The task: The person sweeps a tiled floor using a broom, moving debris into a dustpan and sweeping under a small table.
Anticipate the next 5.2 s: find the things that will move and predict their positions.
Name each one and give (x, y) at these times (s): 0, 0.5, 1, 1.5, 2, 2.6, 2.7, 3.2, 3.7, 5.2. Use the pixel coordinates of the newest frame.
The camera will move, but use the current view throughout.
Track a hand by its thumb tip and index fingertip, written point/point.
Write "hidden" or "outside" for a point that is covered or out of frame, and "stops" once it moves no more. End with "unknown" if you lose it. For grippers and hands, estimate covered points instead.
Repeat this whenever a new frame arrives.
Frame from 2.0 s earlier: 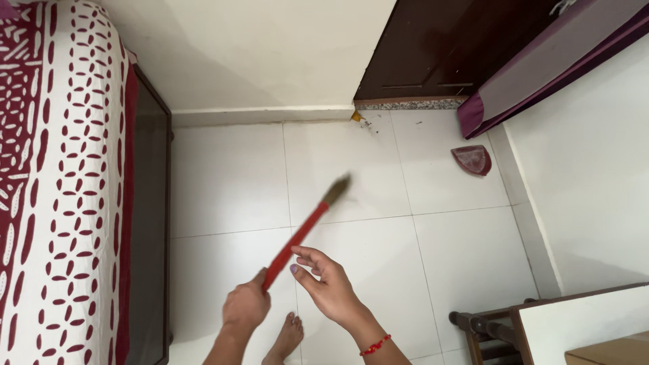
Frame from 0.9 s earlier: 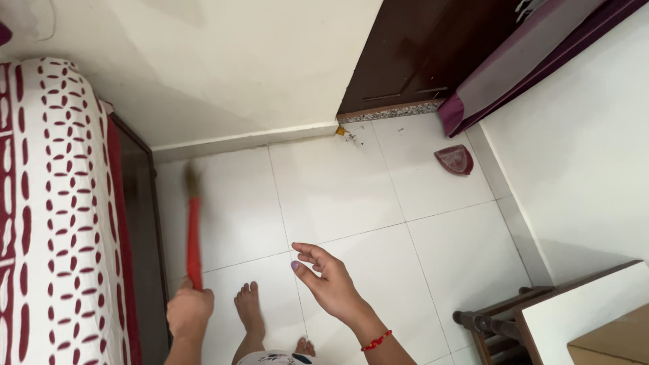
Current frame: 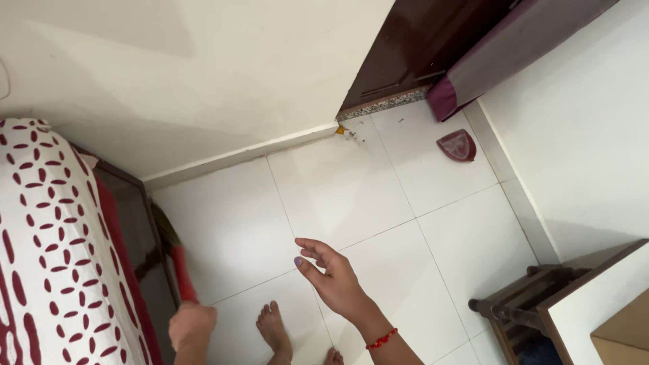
red-handled grass broom: (180, 264) (293, 211) (289, 274) (307, 263) (353, 320) (330, 351) (348, 341) outside outside outside
left hand: (207, 310)/(194, 309) (249, 277)/(247, 251) (289, 326)/(283, 319) (290, 343)/(270, 347) outside outside outside outside outside outside
right hand: (298, 261)/(296, 245) (319, 273)/(317, 256) (350, 301)/(346, 280) (382, 344)/(375, 320) outside/(402, 359) outside outside outside outside outside

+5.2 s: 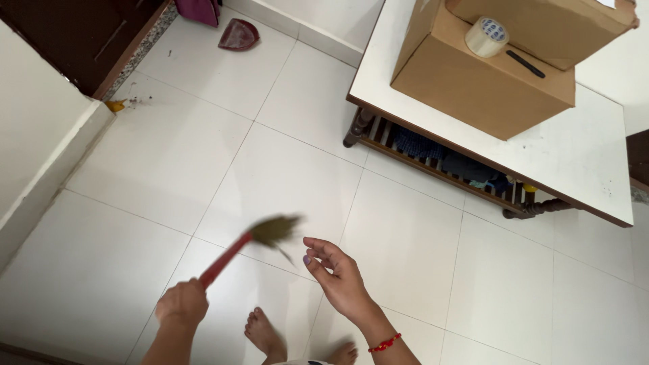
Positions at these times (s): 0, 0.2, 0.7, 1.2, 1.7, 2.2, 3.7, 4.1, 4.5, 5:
red-handled grass broom: (235, 247) (257, 214) (354, 291) (373, 232) (411, 256) (406, 220) (529, 245) (420, 210) (469, 251) (369, 212)
left hand: (199, 293)/(193, 295) (254, 272)/(239, 268) (321, 323)/(317, 321) (363, 297)/(351, 289) (386, 295)/(378, 289) (396, 277)/(380, 265) (512, 275)/(501, 272) (436, 255)/(424, 259) (462, 277)/(450, 275) (392, 257)/(378, 261)
right hand: (306, 257)/(303, 241) (322, 263)/(318, 248) (405, 278)/(394, 259) (456, 281)/(441, 262) (501, 279)/(487, 264) (475, 245)/(463, 233) (590, 260)/(574, 249) (586, 248)/(568, 236) (551, 231)/(530, 221) (510, 221)/(492, 211)

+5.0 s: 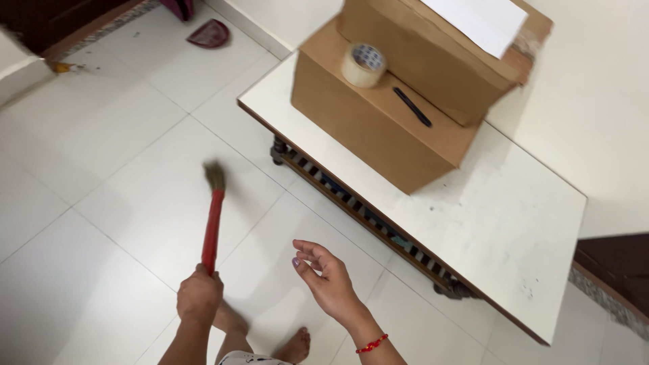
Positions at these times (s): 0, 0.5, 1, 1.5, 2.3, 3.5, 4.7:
red-handled grass broom: (214, 218) (174, 231) (61, 239) (136, 184) (196, 111) (260, 91) (133, 105)
left hand: (216, 273)/(205, 274) (137, 271)/(132, 275) (94, 296)/(83, 313) (157, 236)/(153, 244) (215, 146)/(205, 161) (232, 118)/(234, 114) (131, 149)/(128, 159)
right hand: (295, 260)/(294, 246) (195, 203)/(199, 191) (70, 181)/(78, 170) (128, 134)/(129, 128) (244, 83)/(242, 83) (232, 66)/(233, 68) (140, 50)/(139, 50)

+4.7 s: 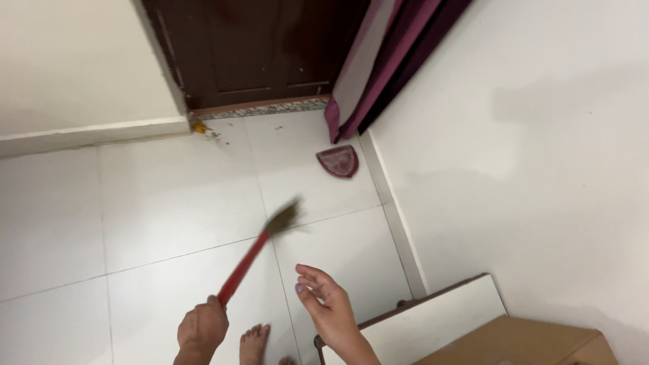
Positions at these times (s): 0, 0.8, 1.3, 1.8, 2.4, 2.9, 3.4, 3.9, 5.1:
red-handled grass broom: (256, 248) (182, 287) (142, 280) (196, 250) (240, 292) (184, 266) (202, 243) (179, 289) (40, 270)
left hand: (222, 309)/(213, 311) (215, 326)/(202, 334) (185, 334)/(173, 336) (195, 293)/(198, 298) (260, 325)/(263, 329) (230, 320)/(227, 324) (210, 271)/(215, 275) (197, 311)/(199, 315) (11, 360)/(22, 346)
right hand: (298, 286)/(297, 269) (234, 299)/(232, 282) (202, 308)/(201, 290) (217, 312)/(218, 295) (221, 307)/(219, 289) (207, 301)/(209, 283) (206, 288)/(205, 271) (167, 279)/(168, 259) outside

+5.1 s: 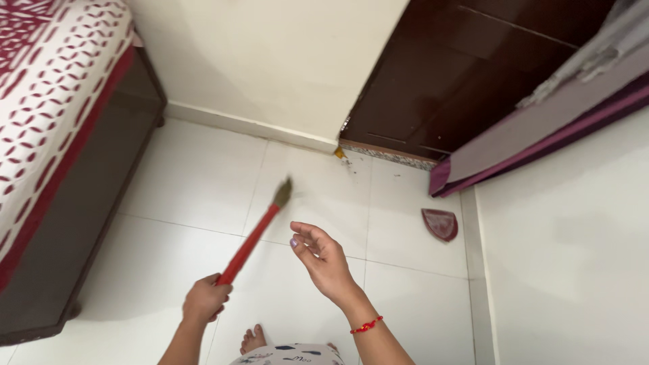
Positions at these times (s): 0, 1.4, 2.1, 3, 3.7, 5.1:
red-handled grass broom: (256, 234) (185, 204) (143, 112) (148, 137) (218, 186) (362, 220)
left hand: (228, 291)/(226, 284) (194, 253)/(189, 254) (144, 155)/(138, 154) (146, 182)/(140, 184) (193, 229)/(176, 227) (318, 243)/(315, 229)
right hand: (293, 241)/(292, 226) (225, 144)/(224, 138) (205, 79)/(207, 81) (213, 83)/(220, 86) (279, 137)/(283, 136) (386, 241)/(388, 237)

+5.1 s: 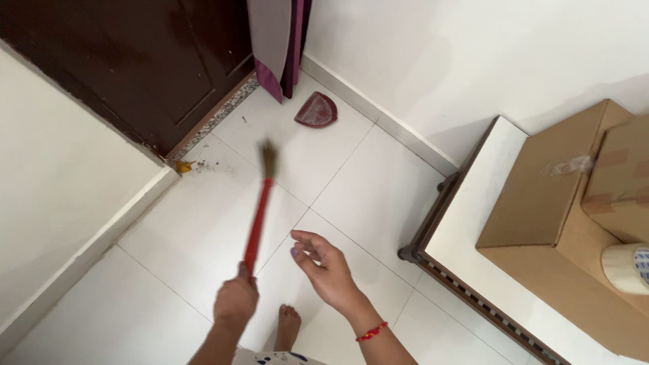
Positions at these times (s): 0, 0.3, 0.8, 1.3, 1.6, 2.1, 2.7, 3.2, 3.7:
red-handled grass broom: (261, 210) (350, 270) (220, 211) (316, 263) (264, 207) (330, 212) (287, 224) (386, 220) (302, 171)
left hand: (253, 277)/(238, 264) (294, 315)/(293, 295) (211, 264)/(199, 260) (298, 276)/(297, 275) (241, 258)/(237, 258) (308, 275)/(297, 261) (306, 295)/(293, 299) (333, 267)/(335, 252) (286, 222)/(279, 222)
right hand: (294, 252)/(292, 237) (281, 248)/(278, 233) (293, 231)/(293, 220) (311, 235)/(311, 224) (319, 241)/(320, 230) (312, 238)/(308, 226) (351, 232)/(344, 226) (333, 202)/(327, 198) (318, 172)/(321, 164)

